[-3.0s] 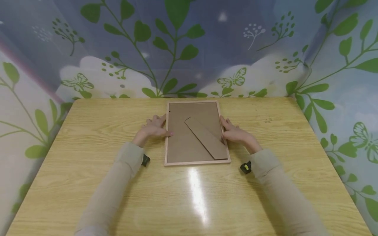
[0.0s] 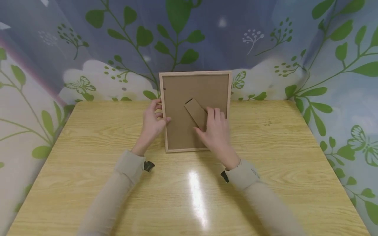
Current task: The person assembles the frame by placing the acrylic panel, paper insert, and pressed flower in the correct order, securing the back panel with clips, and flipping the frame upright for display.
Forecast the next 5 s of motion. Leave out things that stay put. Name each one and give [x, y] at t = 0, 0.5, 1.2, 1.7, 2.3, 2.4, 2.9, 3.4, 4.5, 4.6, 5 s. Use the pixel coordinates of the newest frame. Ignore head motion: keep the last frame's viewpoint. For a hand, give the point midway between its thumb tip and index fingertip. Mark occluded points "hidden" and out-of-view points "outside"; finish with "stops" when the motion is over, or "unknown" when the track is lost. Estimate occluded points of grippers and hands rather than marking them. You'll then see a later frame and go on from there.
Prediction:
wooden picture frame with kickstand: [196, 113] [198, 106] [199, 104] [201, 111] [201, 112] [201, 112] [201, 112] [201, 112] [203, 112] stops
left hand: [169, 110] [169, 107] [168, 108] [170, 113] [171, 114] [170, 114] [157, 117] [165, 119] [172, 125] stops
right hand: [201, 117] [202, 117] [198, 129] [197, 136] [200, 137] [202, 136] [249, 112] [244, 109] [242, 107] stops

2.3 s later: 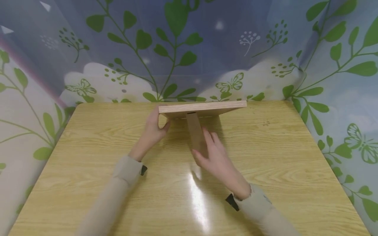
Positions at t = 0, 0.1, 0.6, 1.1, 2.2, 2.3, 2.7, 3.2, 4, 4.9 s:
wooden picture frame with kickstand: [199, 112] [199, 112] [199, 112] [199, 113] [201, 112] [202, 112] [202, 112] [202, 112] [206, 114] [205, 117]
left hand: [170, 114] [169, 115] [157, 118] [164, 119] [170, 125] [171, 126] [172, 127] [173, 119] [181, 119] [204, 130]
right hand: [199, 137] [201, 136] [246, 111] [242, 109] [239, 107] [239, 106] [239, 104] [241, 100] [240, 100] [231, 91]

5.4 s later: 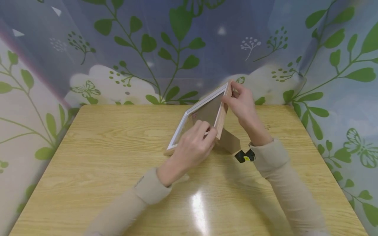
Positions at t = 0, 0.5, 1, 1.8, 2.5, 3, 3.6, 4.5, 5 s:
wooden picture frame with kickstand: [206, 120] [205, 121] [203, 119] [202, 122] [202, 122] [204, 124] [203, 122] [198, 116] [200, 115]
left hand: [209, 132] [215, 129] [223, 127] [220, 78] [214, 80] [212, 79] [191, 79] [173, 83] [174, 79]
right hand: [223, 91] [222, 89] [222, 85] [220, 84] [221, 93] [228, 118] [239, 99] [226, 81] [227, 81]

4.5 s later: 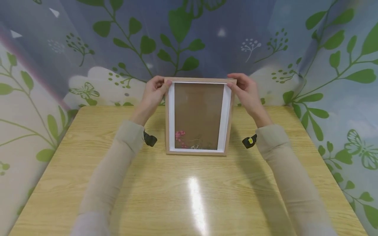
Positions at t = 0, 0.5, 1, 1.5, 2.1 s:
left hand: [172, 84] [173, 81] [171, 84] [170, 86] [164, 83]

